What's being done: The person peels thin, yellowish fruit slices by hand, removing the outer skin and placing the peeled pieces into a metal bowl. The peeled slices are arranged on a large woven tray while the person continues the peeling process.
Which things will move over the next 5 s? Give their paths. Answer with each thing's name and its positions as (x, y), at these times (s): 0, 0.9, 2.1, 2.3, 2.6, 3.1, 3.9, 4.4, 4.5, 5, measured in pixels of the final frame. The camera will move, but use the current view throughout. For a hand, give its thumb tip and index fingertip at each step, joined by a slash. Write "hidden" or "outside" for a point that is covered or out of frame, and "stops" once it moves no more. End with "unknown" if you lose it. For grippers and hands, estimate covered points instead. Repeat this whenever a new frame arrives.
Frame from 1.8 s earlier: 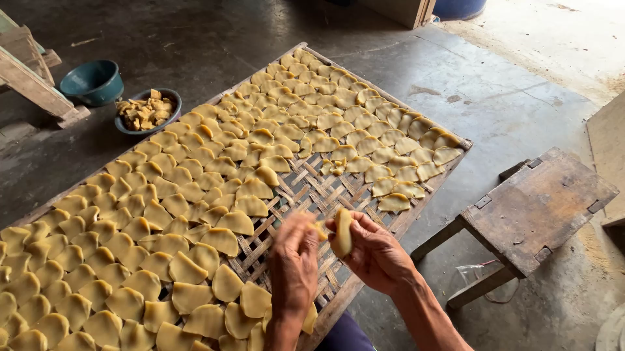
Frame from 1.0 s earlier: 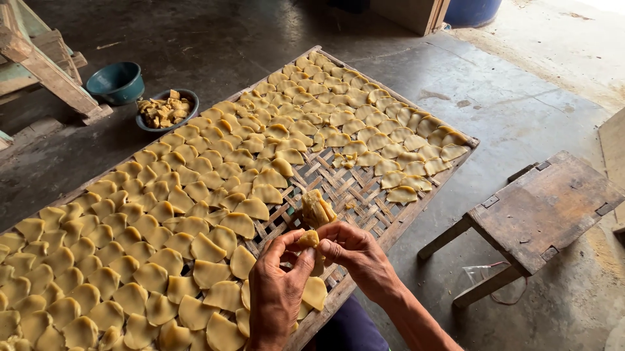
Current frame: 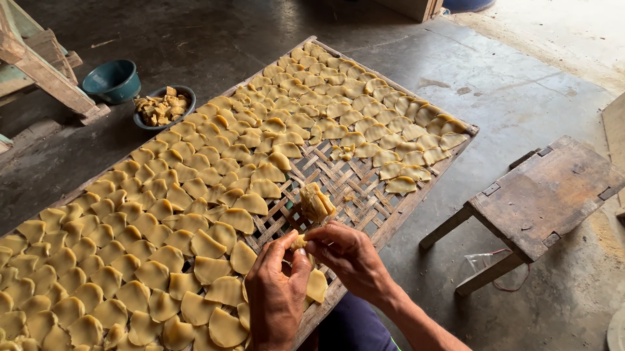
small stack of yellow slices: (300, 242) (295, 244) (290, 248) (289, 250) (288, 253) (278, 266) (214, 288) (220, 287) (220, 289) (230, 292)
rounded yellow slice: hidden hidden hidden hidden hidden hidden (263, 234) (254, 244) stops
left hand: (301, 252)/(293, 231) (300, 255)/(289, 233) (289, 269)/(280, 233) (291, 264)/(280, 239) (281, 268)/(277, 239) (267, 275)/(265, 252) (196, 308)/(198, 285) (200, 305)/(201, 284) (209, 303)/(210, 280) (227, 298)/(225, 289)
right hand: (309, 248)/(303, 243) (309, 254)/(300, 247) (299, 259)/(292, 259) (299, 259)/(293, 260) (305, 250)/(294, 253) (299, 256)/(306, 253) (272, 218)/(273, 219) (239, 274)/(232, 261) (230, 292)/(224, 280) (234, 301)/(235, 288)

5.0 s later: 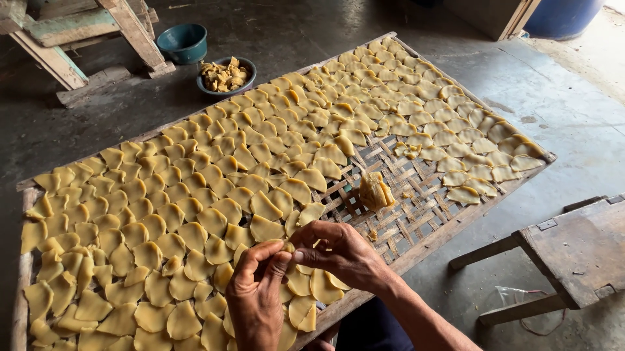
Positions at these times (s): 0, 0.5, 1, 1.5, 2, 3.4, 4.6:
small stack of yellow slices: (288, 249) (292, 244) (293, 250) (260, 252) (265, 251) (283, 250) (296, 246)
thin yellow slice: hidden hidden (309, 238) (318, 214) (326, 212) (315, 222) (315, 222)
left hand: (285, 253)/(283, 246) (299, 248)/(288, 238) (274, 254)/(273, 241) (240, 265)/(236, 255) (244, 260)/(244, 249) (282, 256)/(280, 238) (299, 260)/(279, 226)
right hand: (294, 257)/(291, 247) (304, 241)/(298, 244) (311, 236)/(313, 232) (344, 203)/(348, 200) (322, 213)/(324, 209) (296, 259)/(288, 247) (306, 255)/(301, 254)

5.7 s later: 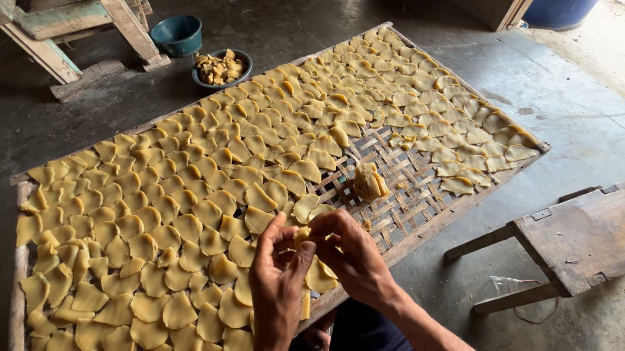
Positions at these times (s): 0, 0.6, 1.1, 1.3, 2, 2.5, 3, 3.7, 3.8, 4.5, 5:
small stack of yellow slices: (302, 235) (258, 241) (254, 246) (256, 245) (273, 237) (285, 238) (292, 237) (294, 242) (292, 241) (262, 251) (273, 246)
long yellow slice: hidden (320, 208) (311, 201) (313, 197) stops
small torn yellow slice: hidden hidden hidden hidden hidden hidden hidden (307, 233) (310, 232) (333, 213) (330, 217)
left hand: (308, 246)/(284, 218) (238, 249)/(229, 236) (228, 256)/(227, 240) (235, 257)/(233, 234) (277, 244)/(265, 226) (290, 246)/(277, 219) (290, 246)/(271, 215) (281, 243)/(285, 234) (284, 247)/(287, 236) (238, 256)/(244, 246) (247, 252)/(262, 237)
right hand: (315, 245)/(312, 232) (352, 194)/(342, 187) (313, 183)/(304, 174) (329, 180)/(317, 169) (288, 242)/(279, 236) (298, 240)/(293, 239) (305, 234)/(297, 242) (320, 229)/(313, 231) (302, 243)/(311, 237) (337, 215)/(337, 211) (348, 221)/(340, 215)

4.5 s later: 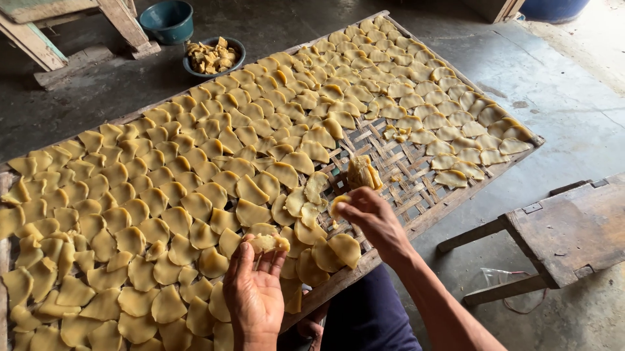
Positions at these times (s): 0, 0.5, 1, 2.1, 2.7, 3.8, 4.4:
small stack of yellow slices: (268, 243) (279, 238) (295, 234) (322, 233) (328, 220) hidden hidden
left hand: (244, 248)/(249, 238) (253, 244)/(268, 229) (293, 244)/(280, 227) (314, 238)/(325, 237) (337, 236)/(337, 215) (337, 209)/(320, 192) (334, 208)/(322, 196)
right hand: (343, 207)/(343, 204) (354, 214)/(345, 207) (312, 244)/(305, 232) (339, 234)/(333, 228) (349, 222)/(347, 217) (365, 173)/(370, 159) (361, 179)/(365, 156)

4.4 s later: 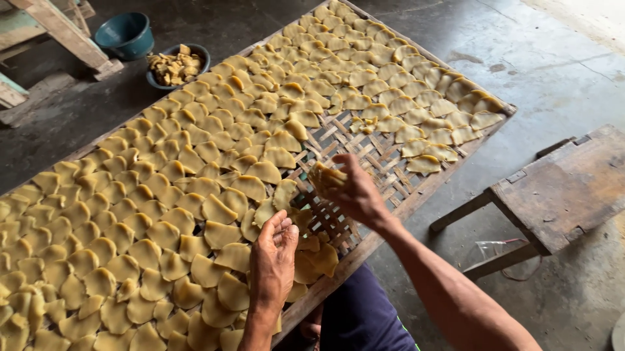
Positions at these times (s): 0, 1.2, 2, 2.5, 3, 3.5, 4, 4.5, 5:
thick stack of yellow slices: (327, 179) (283, 241) (278, 240) (276, 240) (281, 243) (259, 243) (268, 242) (270, 244) (260, 243)
left hand: (295, 226)/(284, 213) (295, 248)/(287, 234) (270, 241)/(262, 230) (277, 244)/(265, 232) (287, 248)/(272, 235) (247, 251)/(242, 240) (255, 247)/(252, 236) (273, 249)/(261, 238) (241, 252)/(239, 241)
right hand: (322, 189)/(325, 163) (302, 241)/(297, 227) (318, 215)/(317, 207) (292, 245)/(300, 234) (303, 242)/(299, 223) (335, 204)/(329, 193) (322, 227)/(316, 217) (286, 246)/(295, 234) (325, 222)/(316, 217)

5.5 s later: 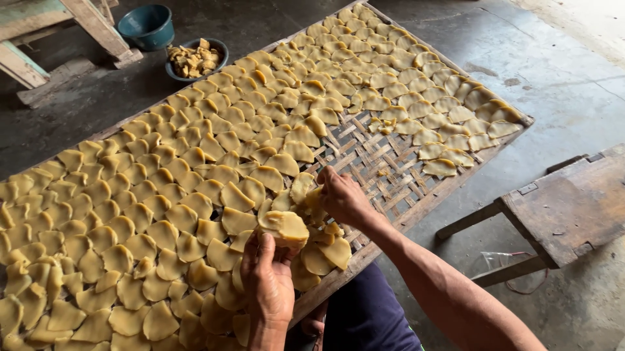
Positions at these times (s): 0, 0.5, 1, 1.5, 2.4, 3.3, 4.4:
thick stack of yellow slices: (283, 227) (283, 226) (284, 226) (288, 229) (286, 227) (294, 233) (279, 227)
small oval yellow slice: hidden hidden hidden hidden hidden (319, 226) (316, 173)
left hand: (267, 239)/(266, 225) (279, 238)/(275, 225) (282, 234)/(280, 224) (275, 234)/(274, 220) (285, 234)/(281, 224) (280, 239)/(280, 229) (260, 232)/(258, 226)
right hand: (320, 192)/(318, 185) (291, 238)/(297, 215) (300, 227)/(297, 209) (314, 215)/(312, 213) (307, 234)/(302, 213) (319, 225)/(319, 222) (308, 176)/(314, 162)

